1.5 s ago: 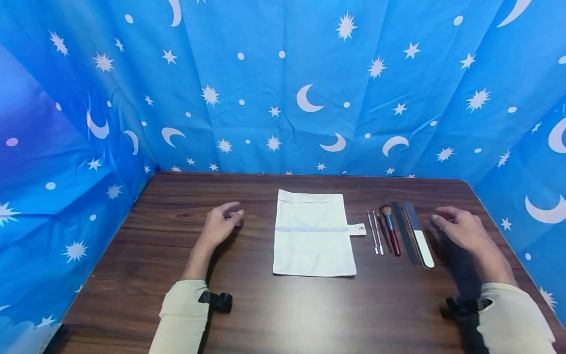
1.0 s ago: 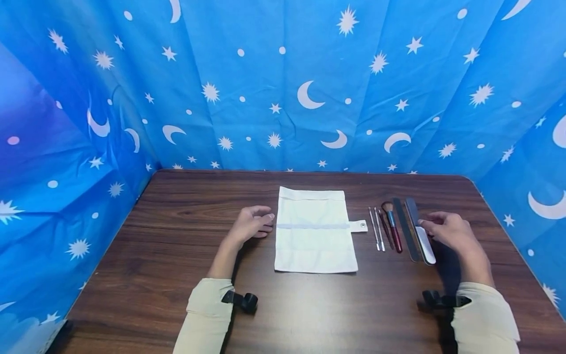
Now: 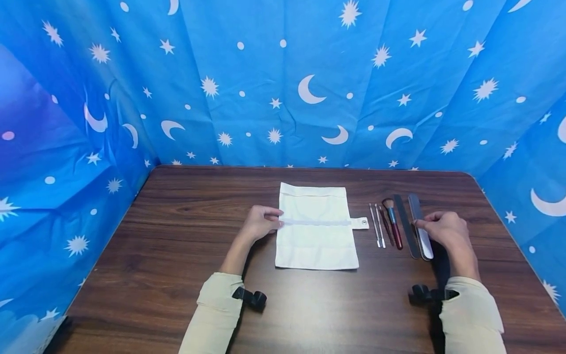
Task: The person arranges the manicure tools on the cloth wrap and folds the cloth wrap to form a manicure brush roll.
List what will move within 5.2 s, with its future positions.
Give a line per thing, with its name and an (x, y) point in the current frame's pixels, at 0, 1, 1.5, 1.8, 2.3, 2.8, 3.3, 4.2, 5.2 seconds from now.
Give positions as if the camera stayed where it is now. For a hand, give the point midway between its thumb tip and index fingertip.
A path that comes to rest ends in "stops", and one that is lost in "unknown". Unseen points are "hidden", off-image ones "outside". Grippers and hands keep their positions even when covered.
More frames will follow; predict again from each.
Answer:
grey and white nail buffer: (420, 225) (399, 207) (369, 203) (352, 200) (324, 197) (308, 197) (302, 190) (299, 193) (292, 205)
right hand: (426, 224) (399, 201) (370, 199) (354, 196) (329, 197) (313, 196) (309, 189) (304, 193) (299, 208)

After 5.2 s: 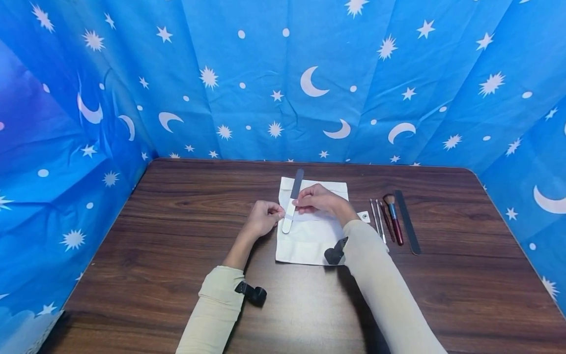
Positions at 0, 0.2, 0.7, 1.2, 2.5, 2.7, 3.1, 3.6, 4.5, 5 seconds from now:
grey and white nail buffer: (293, 201) (291, 204) (290, 203) (291, 204) (289, 220) stops
left hand: (288, 214) (288, 214) (288, 214) (288, 214) (288, 215) (288, 215) (287, 215) (287, 211) (302, 216) (302, 218)
right hand: (299, 204) (298, 207) (298, 192) (297, 188) (297, 209) (297, 209) (298, 200) (303, 191) (379, 178) (409, 199)

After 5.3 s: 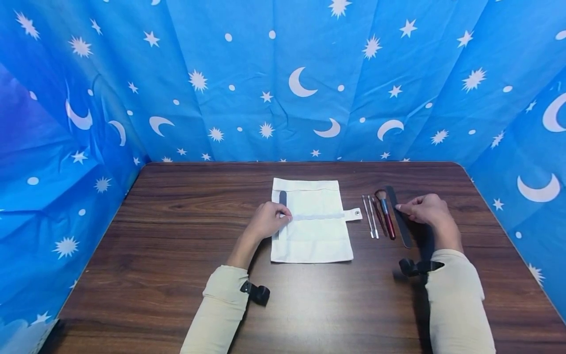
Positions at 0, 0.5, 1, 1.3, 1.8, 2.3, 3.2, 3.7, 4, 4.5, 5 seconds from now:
black nail file: (399, 214) (399, 215) (396, 215) (399, 214) (399, 214) (402, 214) (388, 203) (353, 206) (330, 200) (310, 191) (312, 188)
right hand: (406, 209) (403, 216) (402, 215) (405, 213) (404, 211) (403, 210) (387, 196) (354, 195) (333, 194) (316, 188) (321, 185)

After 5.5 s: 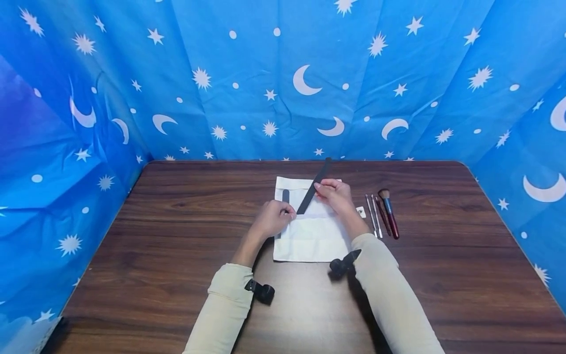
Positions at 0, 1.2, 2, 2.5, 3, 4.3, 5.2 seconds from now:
black nail file: (314, 187) (302, 210) (301, 211) (301, 217) stops
left hand: (298, 215) (299, 215) (299, 216) (299, 216) (299, 216) (312, 218) (313, 218)
right hand: (320, 185) (309, 209) (308, 189) (306, 198) (307, 203) (324, 187) (406, 197)

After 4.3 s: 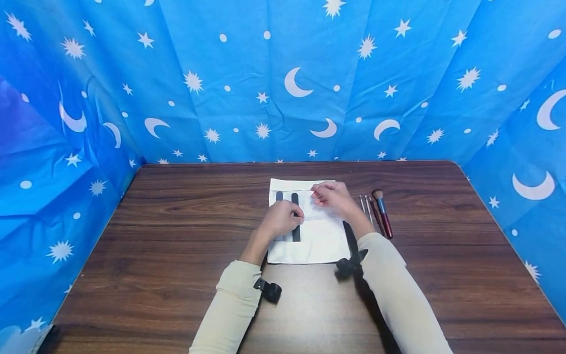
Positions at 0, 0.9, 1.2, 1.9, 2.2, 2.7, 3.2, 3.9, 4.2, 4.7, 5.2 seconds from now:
large red-handled brush: (384, 213) (384, 213) (384, 213) (382, 213) (383, 213) (377, 197) (336, 192) (311, 192) (310, 194) (308, 199) (307, 202)
right hand: (318, 188) (399, 197) (396, 212) (386, 215) (387, 215) (378, 194) (339, 189) (315, 190) (313, 193) (311, 199) (310, 202)

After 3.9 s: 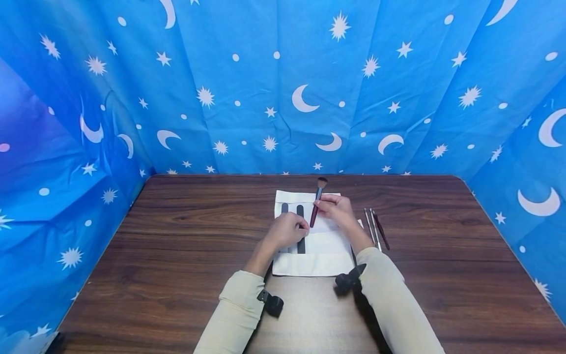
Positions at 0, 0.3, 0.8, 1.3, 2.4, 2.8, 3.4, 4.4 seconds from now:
large red-handled brush: (317, 203) (315, 205) (313, 210) (312, 213) (313, 216) (314, 228) stops
left hand: (311, 231) (312, 231) (311, 230) (311, 230) (312, 230) (312, 230) (313, 229) (324, 229)
right hand: (320, 201) (318, 204) (316, 210) (315, 213) (316, 207) (317, 220) (320, 222) (329, 202)

